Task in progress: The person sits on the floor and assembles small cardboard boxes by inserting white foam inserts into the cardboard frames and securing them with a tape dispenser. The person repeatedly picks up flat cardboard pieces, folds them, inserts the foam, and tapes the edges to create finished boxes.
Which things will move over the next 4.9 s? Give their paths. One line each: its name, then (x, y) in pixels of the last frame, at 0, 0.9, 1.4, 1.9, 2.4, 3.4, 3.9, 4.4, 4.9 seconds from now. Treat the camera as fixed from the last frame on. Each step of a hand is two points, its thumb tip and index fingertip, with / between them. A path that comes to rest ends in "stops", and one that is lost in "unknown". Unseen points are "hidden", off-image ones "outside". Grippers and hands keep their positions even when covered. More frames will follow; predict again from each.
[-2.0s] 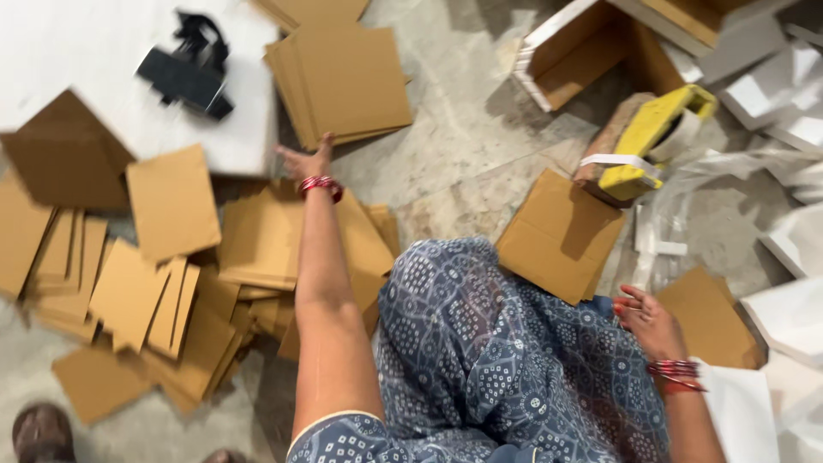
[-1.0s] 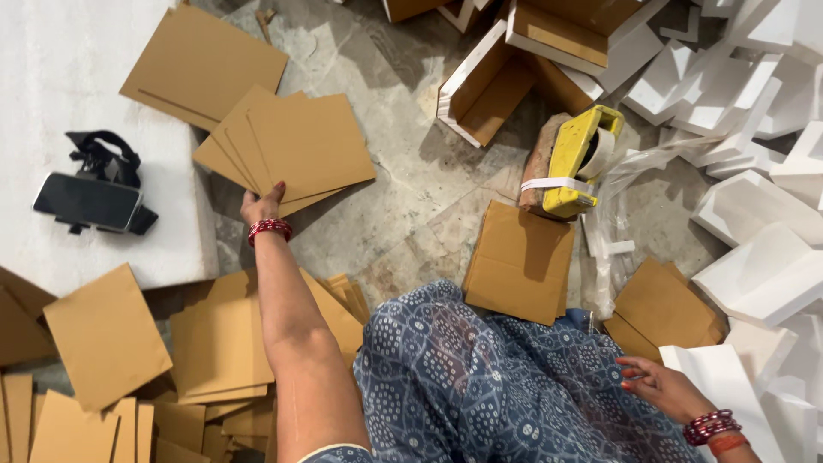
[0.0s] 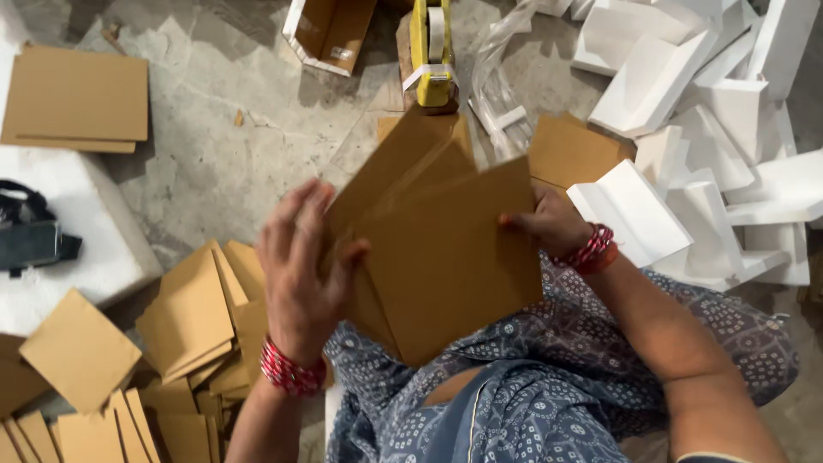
fanned bunch of brown cardboard sheets: (435, 244) (441, 319) (457, 279) (407, 282) (317, 189) (430, 150) stops
thin stack of brown cardboard sheets: (77, 98) (77, 98) (77, 98) (77, 98) (77, 98) (77, 98) (77, 98) (84, 52) (409, 106)
left hand: (375, 253)/(342, 203) (409, 288)/(415, 257) (399, 298)/(422, 260) (405, 301)/(412, 250) (280, 163)/(226, 149) (282, 101)/(242, 113) (127, 129)/(110, 131) (144, 105)/(123, 102) (398, 197)/(407, 169)
right hand: (505, 220)/(495, 211) (491, 298)/(513, 262) (472, 284)/(478, 254) (405, 286)/(398, 260) (430, 237)/(426, 210) (361, 205)/(343, 180) (338, 196)/(324, 183) (345, 191)/(330, 178) (444, 134)/(432, 123)

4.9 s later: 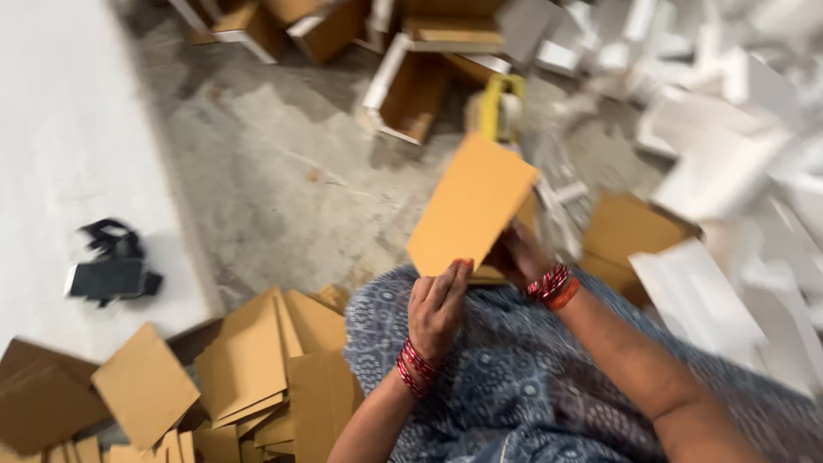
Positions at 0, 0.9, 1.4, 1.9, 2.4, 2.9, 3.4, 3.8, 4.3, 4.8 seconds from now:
thin stack of brown cardboard sheets: (472, 206) (396, 291) (479, 221) (475, 193) stops
creased brown cardboard sheet: (321, 401) (321, 401) (321, 401) (321, 401) (321, 401) (321, 401) (326, 358) (293, 255) (324, 222) (324, 222)
thick staggered pile of cardboard sheets: (244, 358) (244, 358) (244, 358) (244, 358) (244, 358) (244, 358) (244, 358) (207, 334) (246, 334) (246, 334)
stack of square creased cardboard sheets: hidden hidden hidden hidden hidden hidden hidden (304, 370) (304, 370) (321, 365)
left hand: (451, 286)/(463, 262) (366, 328)/(344, 304) (416, 311)/(401, 283) outside (315, 341)/(306, 319) (232, 438)/(192, 430) (313, 396)/(314, 393) (253, 323)/(253, 332) (315, 369)/(269, 382) (321, 359)/(283, 386)
right hand: (498, 221)/(483, 205) (475, 329)/(464, 308) (520, 255)/(520, 246) (498, 231)/(509, 208) (503, 226)/(504, 208) (493, 239)/(488, 227) (491, 247)/(485, 237) (491, 251)/(486, 242) (499, 262)/(492, 252) (496, 272)/(491, 258)

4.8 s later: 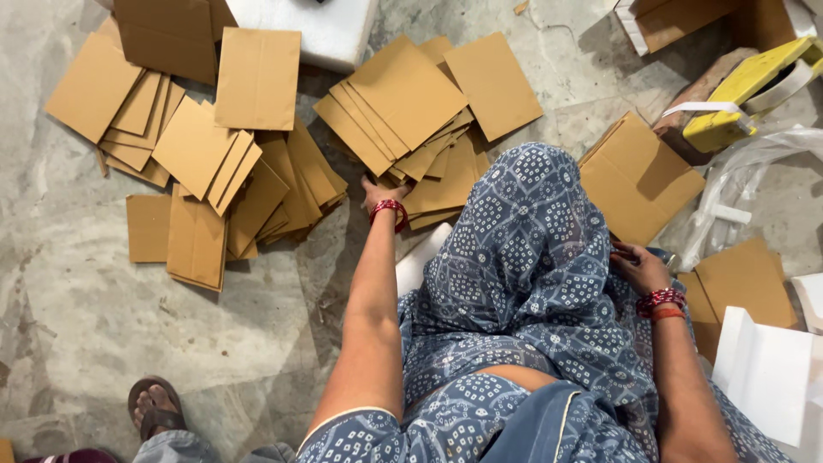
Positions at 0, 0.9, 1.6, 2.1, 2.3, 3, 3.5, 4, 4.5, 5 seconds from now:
stack of square creased cardboard sheets: (437, 190) (346, 282) (704, 441) (660, 392) (664, 379) (699, 424) outside (597, 339) (634, 380) (628, 406)
left hand: (411, 188)/(364, 180) (290, 265)/(294, 250) (547, 276)/(550, 273) (510, 268)/(506, 210) (522, 281)/(515, 209) (523, 302)/(512, 248) (506, 300)/(509, 289) (469, 222)/(465, 177) (510, 265)/(510, 211) (515, 292)/(504, 244)
right hand: (611, 255)/(616, 241) (635, 259)/(639, 246) (705, 350)/(686, 299) (652, 337)/(659, 289) (658, 314)/(705, 268) (599, 313)/(614, 283) (623, 333)/(637, 313) (604, 323)/(640, 272) (635, 329)/(629, 292) (642, 341)/(622, 315)

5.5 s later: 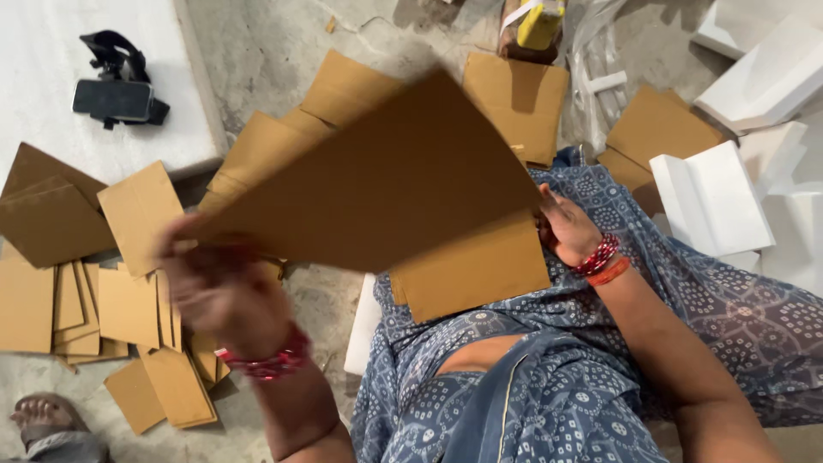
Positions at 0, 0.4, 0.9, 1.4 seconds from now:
stack of square creased cardboard sheets: (473, 268) (496, 289) (471, 244) (456, 241)
left hand: (228, 270)/(192, 223) (371, 308)/(385, 302) (425, 330)/(422, 336) (415, 328)/(419, 332)
right hand: (544, 184)/(508, 194) (545, 188)/(514, 197) (558, 186)/(518, 198) (521, 210)/(512, 189)

